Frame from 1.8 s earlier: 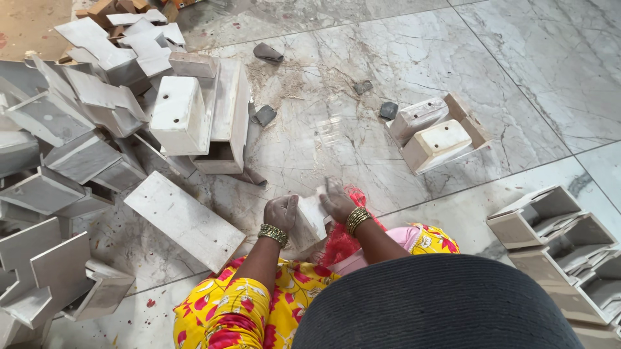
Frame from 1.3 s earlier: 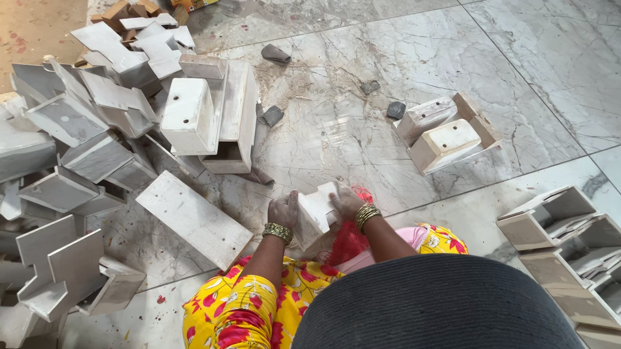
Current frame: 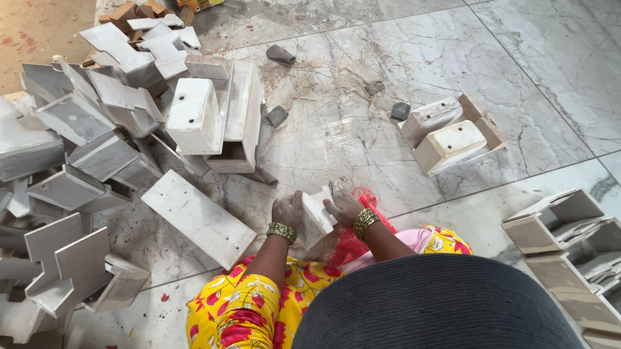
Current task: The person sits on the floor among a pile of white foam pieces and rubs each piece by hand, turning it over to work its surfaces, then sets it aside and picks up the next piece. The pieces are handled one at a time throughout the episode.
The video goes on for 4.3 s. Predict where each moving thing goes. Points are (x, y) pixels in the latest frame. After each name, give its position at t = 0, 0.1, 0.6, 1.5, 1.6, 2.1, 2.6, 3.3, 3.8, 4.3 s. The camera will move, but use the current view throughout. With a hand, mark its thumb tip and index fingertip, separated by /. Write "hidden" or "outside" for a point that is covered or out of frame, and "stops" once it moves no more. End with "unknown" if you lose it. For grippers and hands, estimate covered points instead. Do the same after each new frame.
white notched foam holder: (316, 215) (318, 213) (317, 213) (319, 217) (321, 215) (313, 205) (312, 204) (315, 204) (312, 199) (303, 190)
left hand: (300, 189)/(301, 197) (300, 189)/(301, 197) (300, 189)/(301, 197) (305, 196)/(301, 205) (306, 194)/(302, 204) (292, 179)/(293, 195) (285, 179)/(290, 193) (289, 181)/(293, 194) (286, 179)/(285, 191) (271, 179)/(275, 192)
right hand: (319, 199)/(331, 181) (314, 213)/(318, 187) (323, 196)/(336, 178) (315, 210)/(320, 185) (325, 195)/(338, 184) (331, 198)/(340, 191) (341, 199)/(336, 176) (339, 199)/(337, 182) (340, 199)/(336, 172) (325, 221)/(316, 190)

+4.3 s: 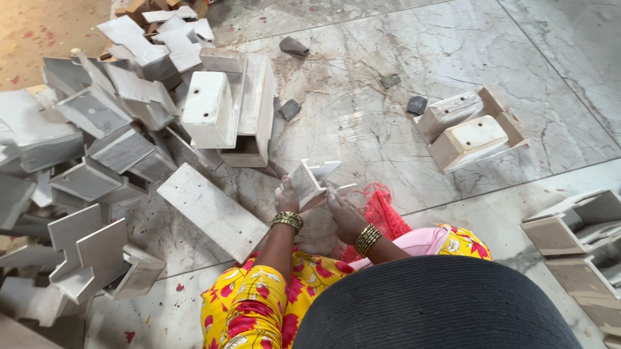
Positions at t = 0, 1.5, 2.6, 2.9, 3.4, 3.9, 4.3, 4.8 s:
white notched foam holder: (315, 184) (321, 189) (316, 198) (315, 195) (316, 194) (317, 195) (318, 202) (321, 200)
dark gray sandpaper piece: hidden (355, 181) (322, 196) (313, 205) (312, 205) (315, 206) (326, 192) (327, 190)
left hand: (283, 173)/(288, 186) (313, 183)/(291, 178) (301, 179)/(296, 182) (292, 175)/(288, 180) (296, 175)/(290, 181) (301, 175)/(295, 183) (311, 180)/(303, 186) (315, 178)/(304, 181)
right hand: (338, 216)/(329, 185) (349, 195)/(341, 179) (339, 219)/(322, 188) (335, 230)/(315, 199) (333, 227)/(314, 198) (327, 229)/(317, 197) (347, 217)/(327, 185) (339, 216)/(324, 179)

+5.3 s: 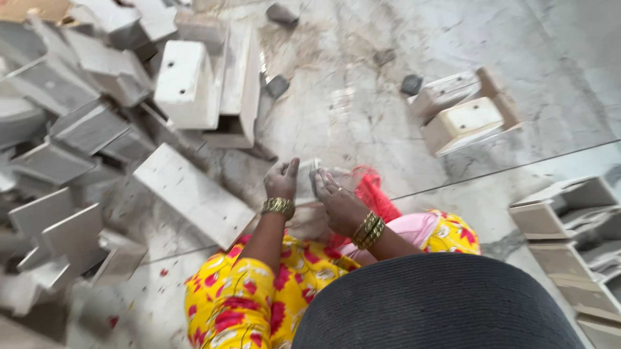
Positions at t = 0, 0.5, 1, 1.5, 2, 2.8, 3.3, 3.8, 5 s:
white notched foam holder: (311, 183) (308, 182) (306, 182) (309, 179) (313, 167) (306, 169) (314, 174) (316, 175) (439, 195)
left hand: (296, 160)/(291, 168) (293, 159)/(290, 169) (291, 157)/(289, 172) (299, 156)/(287, 155) (322, 194)/(284, 157) (312, 175)/(262, 156) (320, 204)/(272, 154) (319, 207)/(287, 152) (340, 211)/(328, 171)
right hand: (326, 213)/(313, 173) (330, 209)/(311, 177) (326, 204)/(310, 170) (325, 199)/(314, 169) (327, 187)/(327, 156) (332, 191)/(315, 164) (331, 189)/(327, 155) (321, 179)/(318, 155) (443, 182)/(444, 169)

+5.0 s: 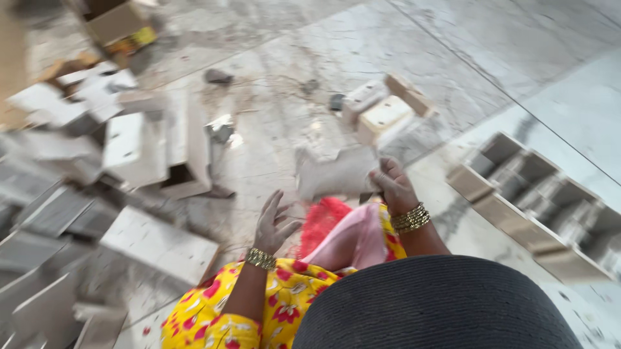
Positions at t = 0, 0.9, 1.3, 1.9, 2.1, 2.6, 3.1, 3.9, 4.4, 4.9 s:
white notched foam holder: (338, 174) (438, 144) (458, 145) (476, 135) (460, 136) stops
white notched foam holder: (34, 315) (34, 315) (34, 315) (34, 315) (34, 315) (34, 315) (34, 315) (33, 254) (264, 183) (265, 215)
dark gray sandpaper piece: hidden hidden hidden hidden hidden (379, 179) (318, 207) (299, 206) (309, 203) (311, 212)
left hand: (299, 225)/(279, 192) (290, 252)/(288, 236) (290, 261)/(287, 245) (291, 263)/(288, 244) (291, 259)/(287, 242) (294, 229)/(286, 211) (121, 251)/(83, 262) (18, 256)/outside (236, 178)/(223, 167) (256, 211)/(235, 211)
right hand: (375, 172)/(373, 161) (402, 173)/(411, 177) (425, 168)/(428, 178) (444, 148)/(450, 159) (436, 153)/(444, 161) (364, 161)/(369, 156) (304, 195)/(304, 189) (293, 185)/(286, 182) (301, 171)/(290, 175) (301, 198)/(295, 191)

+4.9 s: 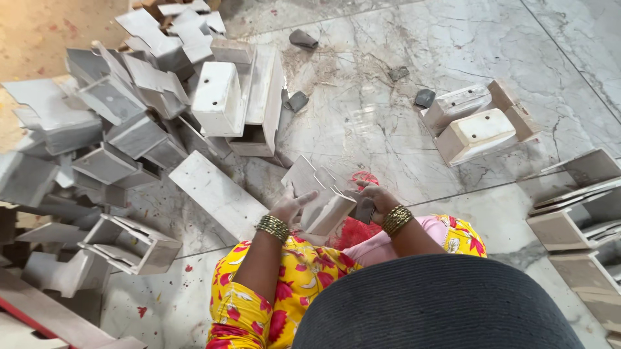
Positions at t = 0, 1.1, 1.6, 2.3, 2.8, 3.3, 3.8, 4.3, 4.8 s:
white notched foam holder: (318, 197) (336, 194) (340, 193) (338, 196) (323, 184) (326, 185) (328, 187) (317, 182) (327, 184)
dark gray sandpaper piece: (365, 208) (353, 173) (338, 192) hidden hidden hidden hidden hidden hidden
left hand: (314, 192)/(289, 184) (343, 224)/(315, 181) (340, 225)/(313, 177) (342, 236)/(313, 175) (328, 209)/(300, 165) (324, 213)/(301, 165) (331, 214)/(308, 167) (314, 185)/(280, 163) (329, 202)/(300, 164)
right hand: (360, 192)/(353, 181) (340, 197)/(338, 175) (334, 221)/(327, 198) (366, 177)/(363, 163) (336, 186)/(331, 173) (330, 182)/(324, 168) (332, 183)/(324, 171) (324, 210)/(310, 197) (326, 213)/(314, 210)

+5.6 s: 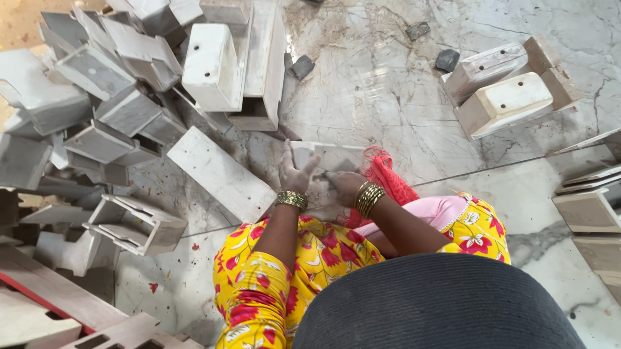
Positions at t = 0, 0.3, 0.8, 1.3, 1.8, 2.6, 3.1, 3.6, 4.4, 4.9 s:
white notched foam holder: (325, 163) (322, 155) (327, 157) (316, 158) (326, 163) (331, 156) (342, 176) (332, 159) (333, 154) (328, 152)
dark gray sandpaper piece: (330, 178) (338, 167) (352, 147) hidden hidden hidden hidden hidden hidden hidden
left hand: (321, 158)/(287, 139) (323, 158)/(296, 150) (332, 164)/(293, 132) (310, 152)/(272, 141) (334, 185)/(289, 145) (339, 186)/(313, 137) (350, 206)/(334, 147) (335, 200)/(325, 146) (337, 187)/(306, 133) (335, 183)/(301, 134)
right hand: (334, 190)/(327, 174) (340, 169)/(336, 164) (357, 151)/(354, 138) (347, 160)/(344, 147) (341, 151)/(346, 142) (338, 177)/(331, 149) (346, 154)/(351, 127) (337, 157)/(343, 133) (333, 171)/(342, 135) (325, 145)/(339, 110)

